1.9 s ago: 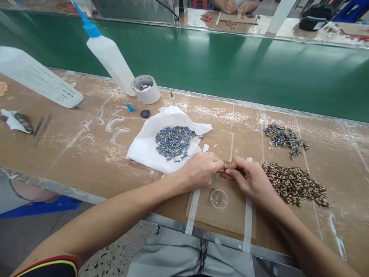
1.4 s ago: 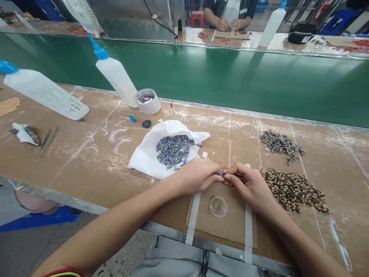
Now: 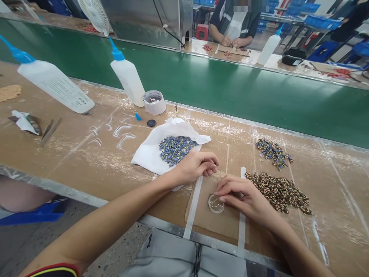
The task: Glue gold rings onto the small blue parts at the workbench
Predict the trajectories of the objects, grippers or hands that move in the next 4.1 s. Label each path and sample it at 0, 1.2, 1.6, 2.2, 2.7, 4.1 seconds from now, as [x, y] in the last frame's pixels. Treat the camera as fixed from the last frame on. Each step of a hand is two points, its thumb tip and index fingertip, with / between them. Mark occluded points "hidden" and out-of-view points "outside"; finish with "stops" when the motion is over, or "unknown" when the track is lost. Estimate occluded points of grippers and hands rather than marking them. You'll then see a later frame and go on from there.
thin wooden glue stick: [217, 200] [232, 176] [230, 176] [228, 176] [231, 183] [216, 202]
small blue part: [216, 170] [223, 181] [224, 181] [223, 181] [222, 181] [221, 177]
left hand: [214, 165]/[218, 168] [224, 185]/[223, 183] [223, 185]/[222, 184] [223, 185]/[224, 183] [221, 184]/[223, 183] [219, 178]/[219, 177]
right hand: [220, 198]/[217, 200] [241, 175]/[238, 174] [237, 177]/[234, 176] [234, 179]/[232, 179] [239, 188]/[236, 189] [245, 175]/[246, 178]

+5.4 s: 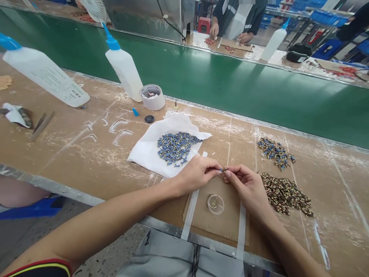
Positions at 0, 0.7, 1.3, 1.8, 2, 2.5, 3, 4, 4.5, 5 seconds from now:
small blue part: [222, 171] [221, 172] [220, 179] [221, 178] [222, 175] stops
small gold ring: [225, 170] [224, 171] [222, 178] [223, 177] [224, 173] stops
left hand: [219, 172]/[223, 174] [219, 173]/[217, 175] [215, 178]/[213, 181] [217, 178]/[215, 181] [219, 175]/[220, 176] [219, 174]/[217, 178] [215, 177]/[217, 183] [220, 176]/[219, 181] [217, 177]/[217, 183] [218, 176]/[216, 183]
right hand: [227, 173]/[226, 174] [225, 175]/[226, 176] [223, 180]/[225, 186] [224, 179]/[224, 184] [225, 176]/[226, 179] [227, 175]/[226, 178] [226, 179]/[226, 185] [227, 176]/[226, 182] [226, 179]/[227, 186] [225, 177]/[225, 182]

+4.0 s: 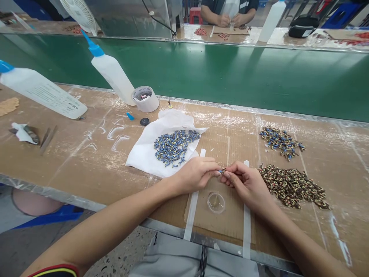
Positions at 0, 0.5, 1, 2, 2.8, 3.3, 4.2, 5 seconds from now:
small blue part: [221, 171] [221, 173] [221, 172] [223, 170] [278, 141] hidden hidden hidden
small gold ring: [223, 170] [223, 173] [223, 171] [226, 169] [281, 141] hidden hidden hidden
left hand: [218, 173]/[218, 178] [217, 175]/[216, 181] [217, 174]/[215, 181] [215, 164]/[209, 175] [196, 138]/[198, 140] [190, 135]/[189, 136] [207, 159]/[212, 162] [208, 159]/[211, 161]
right hand: [225, 173]/[226, 179] [225, 176]/[227, 183] [224, 174]/[225, 179] [228, 172]/[224, 171] [277, 145]/[280, 138] [266, 150]/[264, 145] [218, 200]/[219, 202] [223, 197]/[219, 203]

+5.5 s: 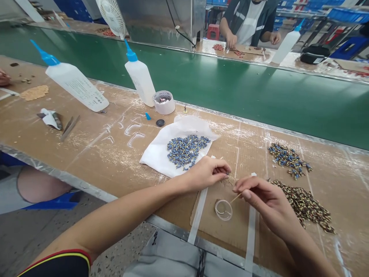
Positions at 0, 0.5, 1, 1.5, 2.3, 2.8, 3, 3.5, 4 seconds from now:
thin wooden glue stick: [236, 198] [243, 177] [239, 178] [242, 178] [222, 206] stops
small blue part: [228, 175] [232, 181] [231, 182] [232, 182] [232, 180] stops
left hand: [228, 178]/[232, 176] [231, 183]/[235, 182] [230, 183]/[235, 182] [230, 183]/[234, 183] [228, 180]/[233, 181] stops
right hand: [243, 192]/[241, 194] [253, 179]/[252, 176] [247, 181]/[244, 179] [252, 181]/[250, 179] [276, 174]/[272, 173] [267, 176]/[270, 181] [269, 174]/[266, 173] [264, 175]/[262, 178] [242, 178]/[242, 175]

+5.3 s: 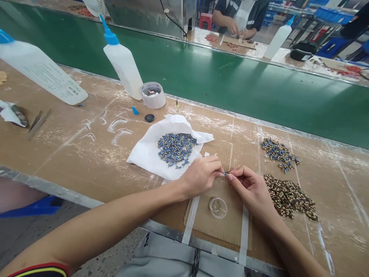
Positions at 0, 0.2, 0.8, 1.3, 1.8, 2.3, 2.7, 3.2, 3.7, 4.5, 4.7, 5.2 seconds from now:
small blue part: [224, 175] [224, 177] [224, 178] [224, 174] [224, 174] [225, 176] [222, 165] [222, 172] [224, 170] hidden hidden hidden
small gold ring: [227, 174] [227, 175] [226, 177] [227, 172] [226, 173] [227, 174] [224, 164] [225, 171] [227, 169] hidden hidden hidden
left hand: [220, 172]/[220, 177] [220, 174]/[219, 179] [218, 178]/[219, 181] [222, 174]/[220, 179] [220, 175]/[218, 181] [216, 177]/[221, 181] [222, 169]/[214, 178] [226, 172]/[217, 184] [204, 168]/[203, 170] [191, 178]/[192, 184] [199, 175]/[200, 179] [206, 167]/[213, 171]
right hand: [229, 177]/[231, 180] [228, 178]/[230, 184] [227, 180]/[229, 186] [229, 176]/[230, 178] [228, 176]/[227, 182] [228, 178]/[227, 184] [233, 173]/[228, 162] [226, 174]/[221, 172] [230, 173]/[225, 170] [296, 151]/[294, 150] [289, 154]/[284, 152] [225, 201]/[220, 198]

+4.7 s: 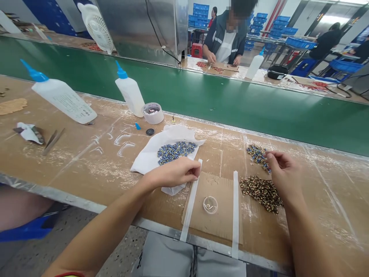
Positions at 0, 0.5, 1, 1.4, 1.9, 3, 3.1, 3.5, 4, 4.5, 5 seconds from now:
thin wooden glue stick: [209, 203] [209, 203] [209, 203] [211, 202] [214, 199] [224, 180] [224, 180] [224, 181] [212, 203] stops
small blue part: hidden [203, 171] [212, 171] [212, 172] [214, 178] [218, 184] stops
left hand: [193, 178]/[194, 181] [200, 171]/[206, 174] [212, 172]/[213, 171] [212, 173]/[213, 171] [215, 181]/[216, 178] [219, 189]/[219, 187] [219, 189]/[219, 187] [219, 189]/[219, 187] [214, 186]/[218, 187] [217, 186]/[217, 185] [216, 186]/[216, 185]
right hand: [266, 156]/[264, 155] [215, 197]/[211, 196] [209, 199]/[207, 202] [214, 197]/[214, 200] [219, 196]/[220, 200] [229, 181]/[229, 181] [229, 181]/[229, 181] [228, 181]/[228, 182] [219, 204]/[216, 208] [257, 170]/[257, 170] [253, 172]/[254, 174]

